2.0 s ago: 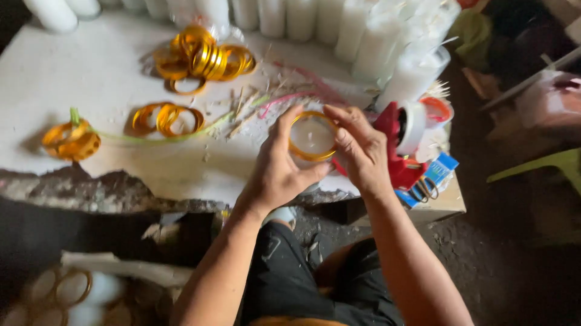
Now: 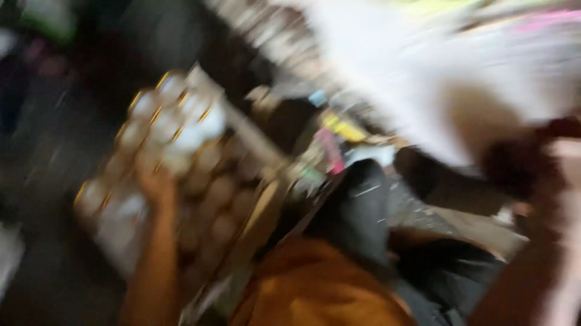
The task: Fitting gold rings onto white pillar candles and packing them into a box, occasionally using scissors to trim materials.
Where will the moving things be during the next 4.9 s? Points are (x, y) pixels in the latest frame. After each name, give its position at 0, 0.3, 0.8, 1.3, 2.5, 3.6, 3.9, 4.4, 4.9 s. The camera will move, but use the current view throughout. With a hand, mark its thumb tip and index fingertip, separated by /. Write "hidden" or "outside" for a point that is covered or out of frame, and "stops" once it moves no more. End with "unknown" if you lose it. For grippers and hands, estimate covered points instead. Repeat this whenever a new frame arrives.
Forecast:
white glass candle with gold rim: (163, 163) (192, 168) hidden hidden hidden hidden hidden hidden hidden
left hand: (158, 159)/(148, 152) (177, 159)/(157, 146) outside outside outside outside outside (561, 167)/outside (552, 161)/(573, 49)
right hand: (527, 141)/(552, 131) (458, 214)/(457, 207) (407, 194)/(410, 192) (409, 191)/(415, 187) outside outside outside outside outside

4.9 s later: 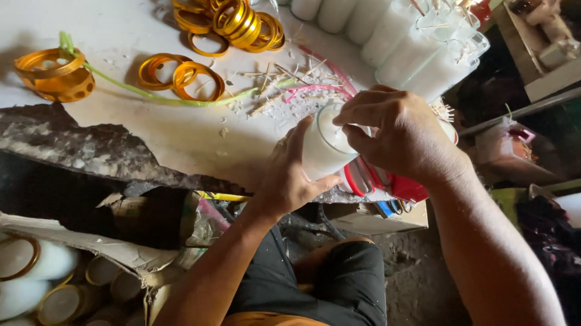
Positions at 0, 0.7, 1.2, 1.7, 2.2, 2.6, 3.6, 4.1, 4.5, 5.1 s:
white glass candle: (329, 142) (333, 145) (336, 144) (335, 136) (329, 131) (329, 131) (324, 135) (264, 183) stops
gold ring: (160, 72) (160, 72) (160, 72) (160, 72) (160, 72) (173, 64) (362, 207) (289, 199) (306, 186) (350, 158)
left hand: (339, 180)/(309, 117) (340, 180)/(306, 125) (336, 173)/(305, 125) (343, 175)/(318, 112) (255, 112)/(242, 74) (162, 52)/(166, 44) (330, 156)/(359, 93) (272, 222)/(223, 178) (271, 221)/(222, 185) (272, 219)/(226, 189)
right hand: (344, 124)/(334, 120) (340, 134)/(336, 129) (384, 103)/(362, 110) (379, 121)/(373, 110) (338, 156)/(344, 135) (350, 188)/(353, 166) (351, 235)/(352, 221) (304, 215)/(299, 224) (307, 207)/(306, 211) (305, 215)/(297, 208)

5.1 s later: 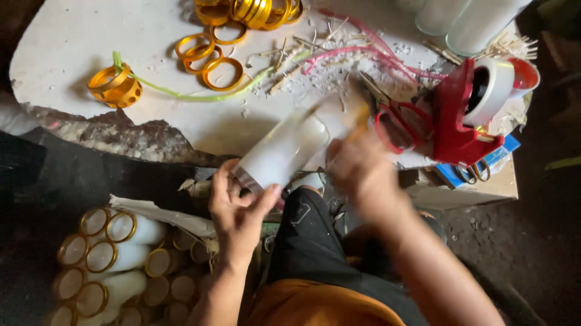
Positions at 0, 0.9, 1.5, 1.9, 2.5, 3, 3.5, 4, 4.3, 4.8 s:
white glass candle: (281, 154) (290, 154) (301, 161) (297, 156) (297, 155) (286, 153) (304, 164) (298, 172) (268, 195) (270, 187)
gold ring: (343, 118) (362, 103) (323, 146) (376, 87) (353, 105) (372, 101) (320, 154) (391, 90) (308, 151) (342, 107)
left hand: (280, 187)/(240, 162) (297, 195)/(242, 158) (296, 198)/(257, 162) (292, 194)/(259, 162) (290, 192)/(259, 163) (288, 195)/(245, 159) (301, 202)/(256, 160) (293, 211)/(252, 174) (243, 224)/(247, 184) (238, 222)/(245, 177)
right hand: (299, 180)/(294, 174) (309, 181)/(309, 185) (341, 155)/(342, 146) (363, 122)/(359, 123) (347, 167)/(333, 154) (358, 122)/(355, 117) (333, 172)/(328, 174) (375, 119)/(374, 112) (319, 184)/(301, 171) (335, 139)/(323, 139)

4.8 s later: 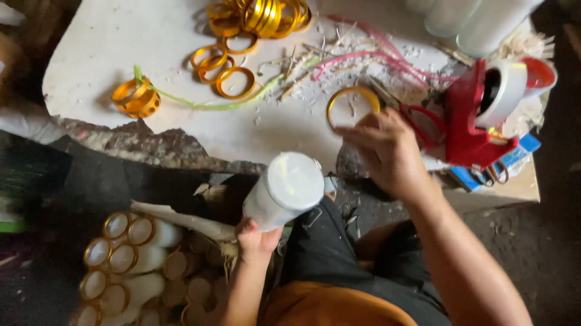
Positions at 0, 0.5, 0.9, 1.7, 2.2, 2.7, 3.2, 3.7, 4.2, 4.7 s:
white glass candle: (284, 190) (282, 183) (295, 184) (283, 193) (291, 197) (285, 206) (324, 155) (361, 119) (360, 119) (366, 116)
gold ring: (353, 110) (338, 114) (340, 123) (324, 126) (319, 162) (340, 154) (416, 139) (437, 99) (375, 87) (443, 92)
left hand: (254, 224)/(260, 181) (248, 217)/(265, 179) (256, 214)/(273, 183) (247, 220)/(263, 188) (260, 227)/(256, 191) (245, 235)/(252, 200) (316, 174)/(293, 97) (375, 139)/(344, 61) (380, 137)/(350, 58) (374, 155)/(369, 97)
right hand: (347, 142)/(335, 142) (335, 147)/(327, 147) (339, 165)/(329, 155) (327, 155)/(317, 156) (332, 180)/(319, 188) (332, 187)/(328, 185) (403, 161)/(402, 151) (436, 125)/(434, 119) (391, 105)/(390, 106) (460, 115)/(456, 97)

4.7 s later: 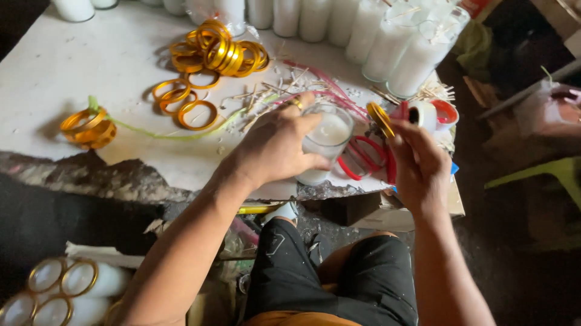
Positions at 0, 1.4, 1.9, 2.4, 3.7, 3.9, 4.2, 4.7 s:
white glass candle: (323, 140) (321, 137) (292, 155) (291, 158) (289, 149) (293, 135) (309, 133) (308, 137)
gold ring: (381, 121) (389, 168) (374, 162) (370, 133) (363, 124) (378, 114) (360, 97) (313, 116)
left hand: (332, 173)/(324, 125) (339, 166)/(307, 107) (302, 175)/(298, 129) (296, 187)/(278, 132) (306, 179)/(274, 132) (312, 167)/(279, 114) (327, 169)/(291, 108) (330, 149)/(306, 92)
right hand: (395, 139)/(391, 125) (399, 184)/(395, 180) (375, 182)/(374, 176) (352, 154)/(355, 150) (340, 156)/(339, 147) (361, 135)/(360, 129) (364, 122)/(362, 118) (316, 135)/(317, 132)

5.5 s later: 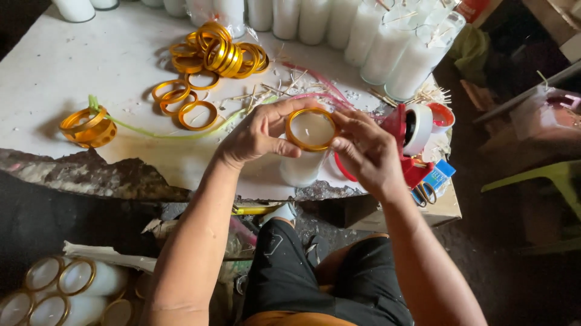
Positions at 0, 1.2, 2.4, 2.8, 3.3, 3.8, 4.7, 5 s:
white glass candle: (306, 145) (317, 140) (317, 140) (317, 140) (315, 141) (321, 136) (315, 145) (318, 150)
gold ring: (311, 129) (321, 124) (321, 124) (321, 124) (320, 122) (323, 122) (320, 129) (321, 135)
left hand: (303, 155)/(316, 100) (335, 181)/(322, 157) (415, 177)/(423, 187) (320, 166)/(318, 160) (290, 121)/(294, 116) (341, 161)/(294, 101) (326, 174)/(309, 99) (337, 167)/(327, 109)
right hand: (331, 138)/(333, 113) (438, 157)/(443, 147) (412, 282)/(426, 266) (422, 220)/(431, 214) (395, 184)/(389, 180) (380, 195)/(380, 185) (338, 144)/(336, 136) (351, 165)/(352, 161)

